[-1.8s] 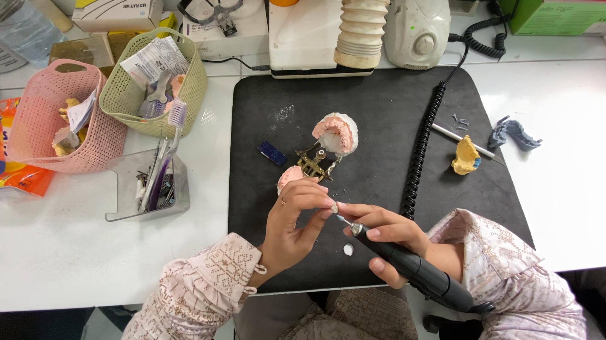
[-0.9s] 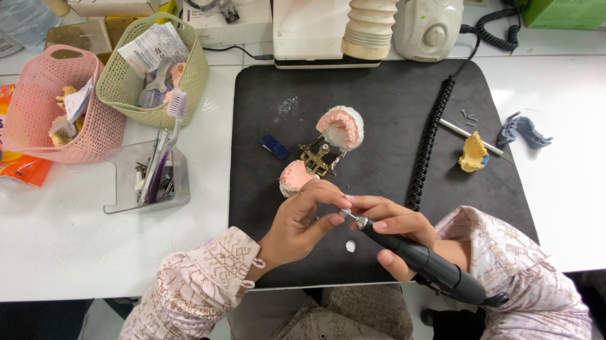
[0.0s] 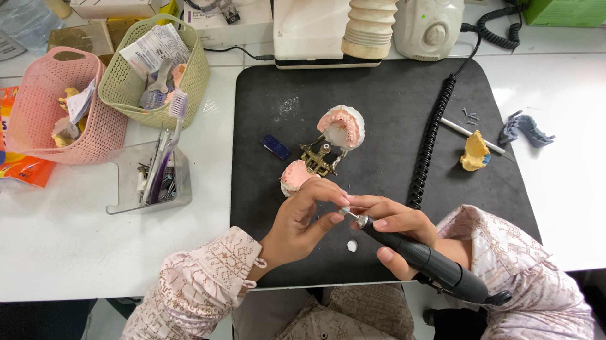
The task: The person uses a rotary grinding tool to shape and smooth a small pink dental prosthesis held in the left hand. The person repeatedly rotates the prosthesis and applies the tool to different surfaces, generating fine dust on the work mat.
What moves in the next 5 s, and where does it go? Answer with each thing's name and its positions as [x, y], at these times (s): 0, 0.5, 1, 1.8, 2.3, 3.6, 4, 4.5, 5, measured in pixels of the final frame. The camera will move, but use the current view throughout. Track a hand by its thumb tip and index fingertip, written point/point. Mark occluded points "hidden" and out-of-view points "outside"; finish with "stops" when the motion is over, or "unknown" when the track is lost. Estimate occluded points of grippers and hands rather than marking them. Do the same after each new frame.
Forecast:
left hand: [341, 218]/[342, 203] [340, 216]/[345, 204] [336, 215]/[343, 203] [340, 222]/[338, 205] [342, 228]/[334, 210] [342, 232]/[341, 215] stops
right hand: [382, 247]/[381, 224] [384, 248]/[383, 225] [386, 247]/[385, 223] [377, 256]/[378, 233] [379, 262]/[377, 236] [384, 263]/[380, 238] stops

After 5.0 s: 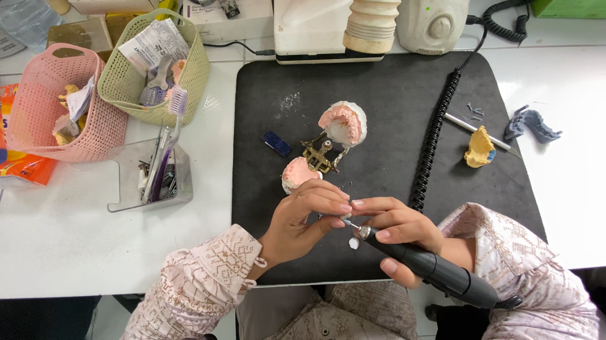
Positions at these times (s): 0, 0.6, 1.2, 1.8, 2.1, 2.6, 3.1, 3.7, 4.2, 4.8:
small tooth-shaped dental prosthesis: [345, 216] [344, 218] [344, 219] [339, 222] [337, 224] [335, 226] [336, 224] [339, 224] [337, 214] [340, 217]
left hand: [344, 226]/[343, 212] [340, 222]/[341, 213] [341, 224]/[343, 213] [337, 226]/[342, 216] [337, 219]/[343, 217] [337, 218]/[342, 220] [337, 216]/[342, 218] [337, 222]/[342, 215] [342, 225]/[331, 207] [342, 231]/[333, 211]
right hand: [386, 258]/[382, 233] [385, 256]/[384, 232] [385, 259]/[382, 233] [380, 264]/[381, 236] [379, 264]/[382, 234] [377, 265]/[373, 238] [375, 262]/[374, 234] [379, 263]/[379, 233] [377, 261]/[379, 231] [375, 266]/[374, 234]

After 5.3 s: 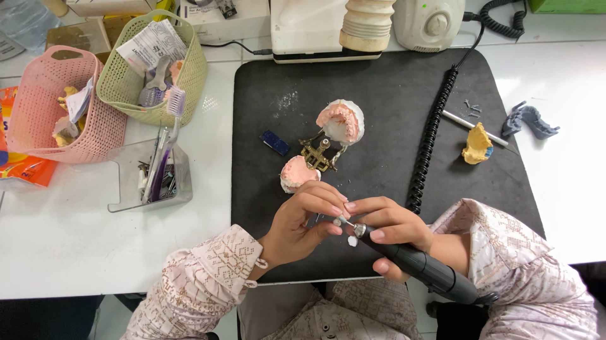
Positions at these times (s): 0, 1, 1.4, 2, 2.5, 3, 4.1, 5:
right hand: [374, 265]/[375, 233] [377, 263]/[377, 233] [377, 262]/[375, 233] [376, 261]/[377, 231] [376, 257]/[379, 230] [380, 255]/[379, 229] [387, 262]/[381, 234] [385, 260]/[381, 235]

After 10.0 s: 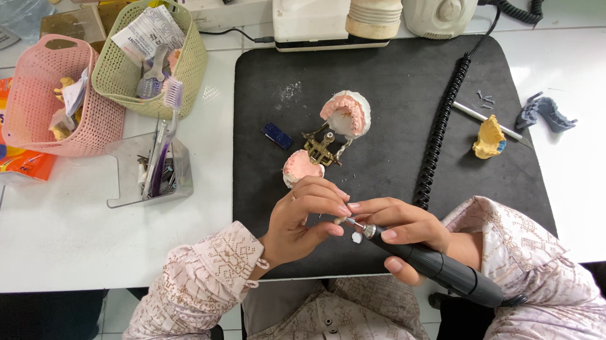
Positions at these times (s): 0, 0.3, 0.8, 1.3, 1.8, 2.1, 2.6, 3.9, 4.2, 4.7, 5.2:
black rotary grinding handpiece: [434, 265] [434, 265] [432, 266] [432, 265] [431, 267] [433, 267] [427, 277] [430, 273] [431, 272] [435, 260] [433, 261]
small tooth-shaped dental prosthesis: [339, 220] [339, 220] [338, 220] [339, 219] [340, 221] [339, 228] [343, 236] [344, 233] [342, 232] [337, 208] [337, 202]
left hand: [344, 236]/[341, 213] [342, 235]/[340, 214] [344, 233]/[339, 212] [345, 234]/[340, 211] [345, 237]/[339, 213] [345, 249]/[335, 219] [347, 258]/[339, 226] [348, 249]/[344, 224] [348, 246]/[340, 224] [340, 222]/[331, 204] [339, 213]/[331, 205]
right hand: [389, 261]/[385, 235] [390, 261]/[386, 236] [387, 262]/[383, 235] [388, 262]/[383, 236] [387, 263]/[382, 236] [390, 266]/[385, 239] [383, 278]/[382, 252] [386, 274]/[383, 248] [388, 273]/[384, 246] [393, 254]/[390, 228] [388, 257]/[385, 228]

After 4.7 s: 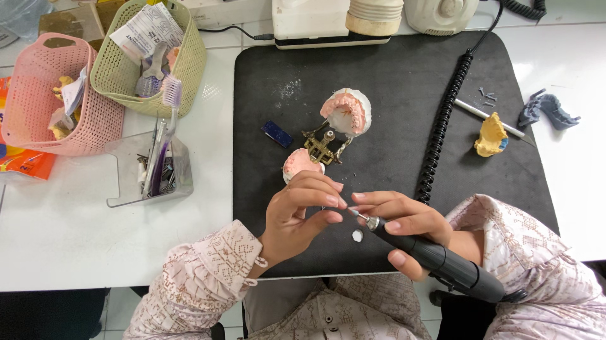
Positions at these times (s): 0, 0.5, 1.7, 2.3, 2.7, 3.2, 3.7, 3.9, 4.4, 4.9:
small tooth-shaped dental prosthesis: [337, 207] [338, 201] [342, 215] [343, 216] [344, 216] stops
left hand: [340, 221]/[331, 203] [339, 211]/[331, 204] [348, 225]/[346, 208] [349, 225]/[346, 208] [350, 224]/[348, 208] [350, 222]/[341, 207] stops

